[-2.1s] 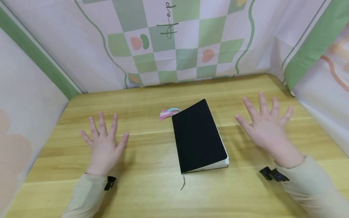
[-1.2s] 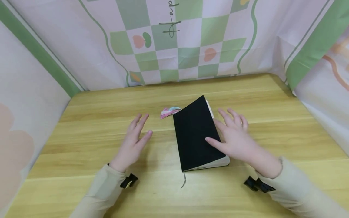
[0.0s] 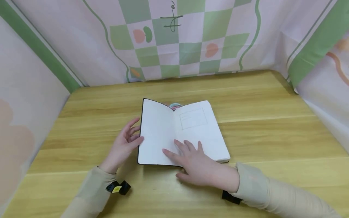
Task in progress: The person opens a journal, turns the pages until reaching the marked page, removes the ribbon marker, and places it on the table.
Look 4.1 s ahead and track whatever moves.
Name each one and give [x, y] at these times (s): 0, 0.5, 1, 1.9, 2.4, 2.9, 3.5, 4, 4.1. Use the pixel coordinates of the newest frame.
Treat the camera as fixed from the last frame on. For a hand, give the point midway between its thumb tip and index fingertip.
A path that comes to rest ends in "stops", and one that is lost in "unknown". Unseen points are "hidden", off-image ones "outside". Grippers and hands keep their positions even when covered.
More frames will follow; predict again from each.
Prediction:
right hand: [177, 163] [181, 159] [211, 116] [201, 120] [175, 152] [170, 161] [176, 159] [200, 125] [209, 117]

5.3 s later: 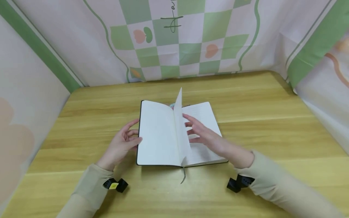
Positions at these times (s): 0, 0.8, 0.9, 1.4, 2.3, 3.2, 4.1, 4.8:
right hand: [193, 119] [165, 157] [164, 158] [171, 149] [220, 113] [215, 116] [204, 125] [173, 146]

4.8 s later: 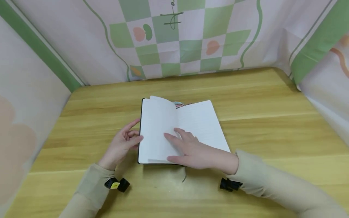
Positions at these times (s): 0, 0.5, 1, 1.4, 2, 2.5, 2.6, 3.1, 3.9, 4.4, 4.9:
left hand: [149, 128] [147, 129] [148, 131] [148, 131] [149, 130] [149, 130] [149, 130] [150, 130] [150, 130] [148, 131] [146, 135]
right hand: [174, 145] [167, 149] [166, 152] [188, 140] [207, 114] [208, 117] [208, 118] [218, 118] [198, 126] [178, 153] [177, 156]

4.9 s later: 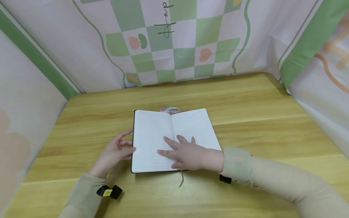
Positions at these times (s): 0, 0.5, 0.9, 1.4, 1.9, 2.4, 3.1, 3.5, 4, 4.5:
right hand: [172, 159] [193, 126] [198, 120] [199, 122] [201, 127] [198, 121] [173, 152] [172, 153] [184, 131] [203, 120]

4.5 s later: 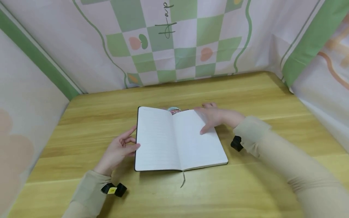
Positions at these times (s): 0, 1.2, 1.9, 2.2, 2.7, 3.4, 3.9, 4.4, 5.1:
right hand: [204, 120] [210, 123] [194, 132] [180, 152] unknown

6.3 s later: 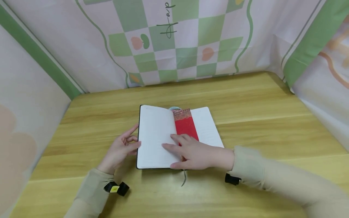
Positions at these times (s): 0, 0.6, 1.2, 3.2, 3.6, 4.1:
red bookmark with gold ends and tassel: [187, 133] [187, 133] [188, 137] [222, 95] [225, 109] [223, 113]
right hand: [175, 155] [173, 158] [200, 117] [233, 88] [234, 100] [232, 105]

